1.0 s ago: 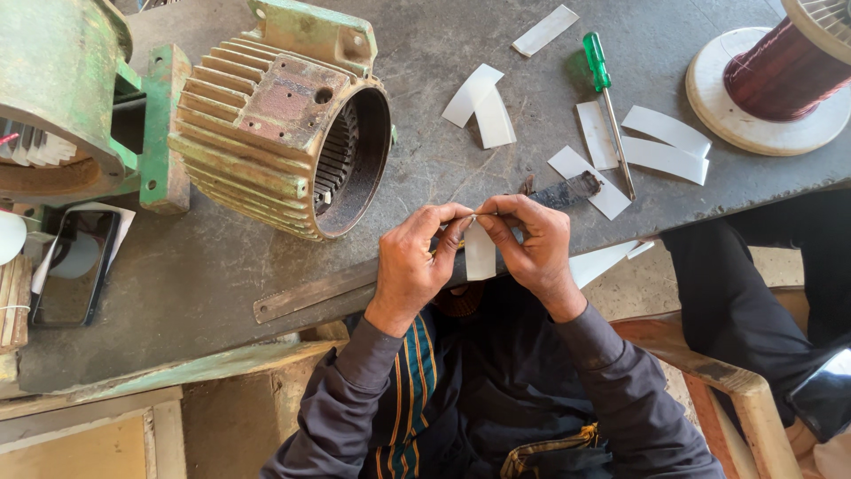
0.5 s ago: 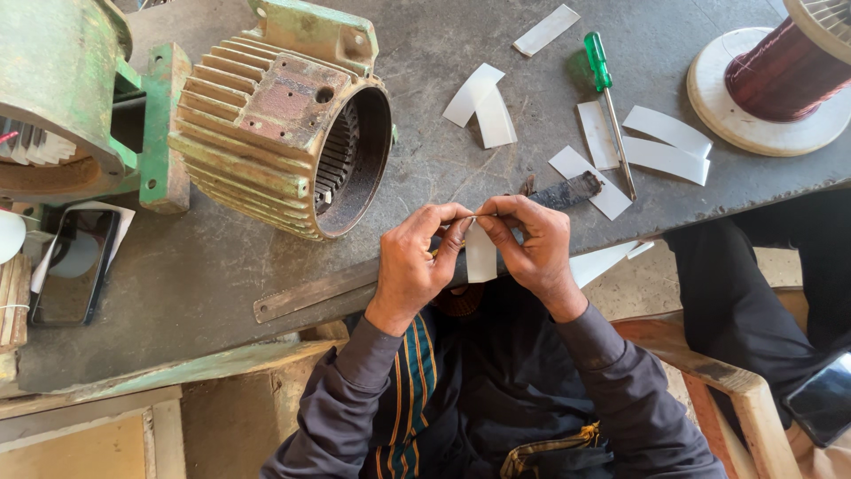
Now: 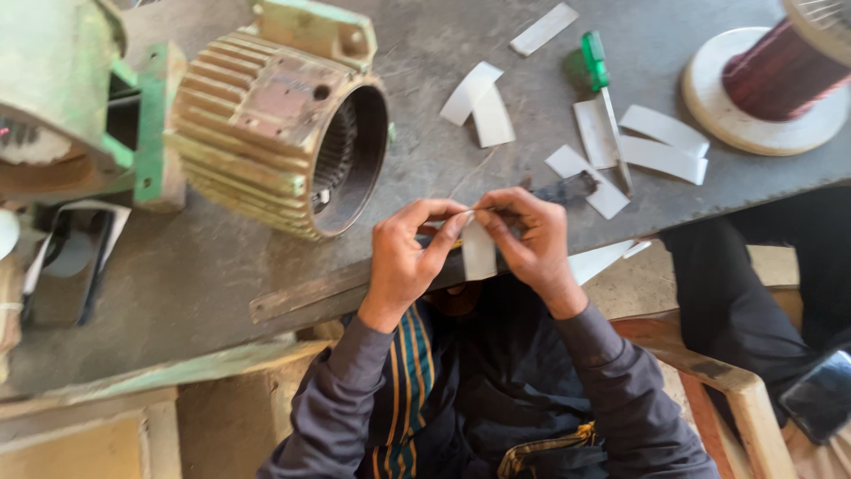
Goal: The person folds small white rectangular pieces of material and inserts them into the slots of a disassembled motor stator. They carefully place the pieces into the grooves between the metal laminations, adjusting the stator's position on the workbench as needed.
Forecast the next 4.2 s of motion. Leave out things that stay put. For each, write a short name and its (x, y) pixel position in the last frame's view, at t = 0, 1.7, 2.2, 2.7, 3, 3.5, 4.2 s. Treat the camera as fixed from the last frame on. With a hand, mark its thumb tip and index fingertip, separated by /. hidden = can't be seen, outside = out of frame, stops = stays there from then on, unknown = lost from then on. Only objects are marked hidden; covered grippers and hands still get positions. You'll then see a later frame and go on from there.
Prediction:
small white insulation paper strip: (479, 247) (473, 257) (478, 263) (475, 264) (474, 274) (470, 282) (436, 362)
left hand: (463, 214)/(462, 207) (440, 230)/(434, 229) (445, 235)/(433, 231) (455, 235)/(449, 234) (448, 242)/(446, 241) (441, 257)/(444, 254) (414, 340)/(413, 331)

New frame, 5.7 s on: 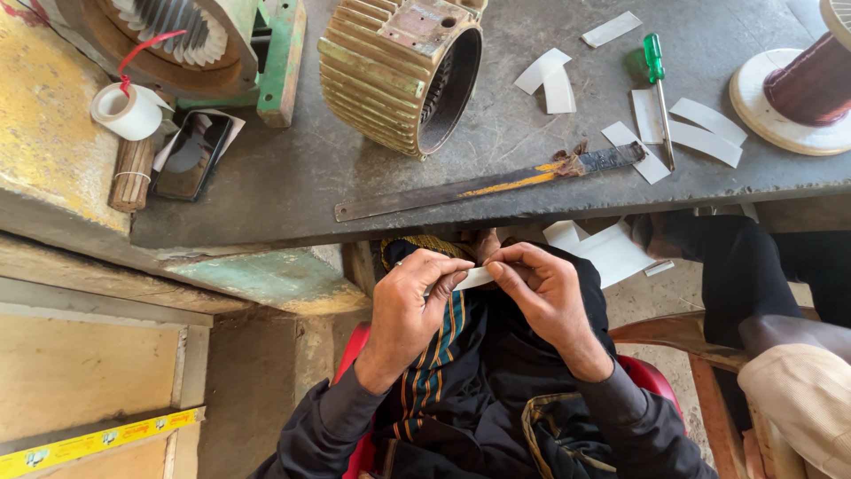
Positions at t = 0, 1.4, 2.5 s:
small white insulation paper strip: (475, 277) (476, 297) (487, 319)
left hand: (466, 274)/(467, 260) (482, 305)/(479, 291) (479, 325)/(477, 314)
right hand: (495, 268)/(493, 264) (491, 305)/(498, 294) (494, 332)/(498, 315)

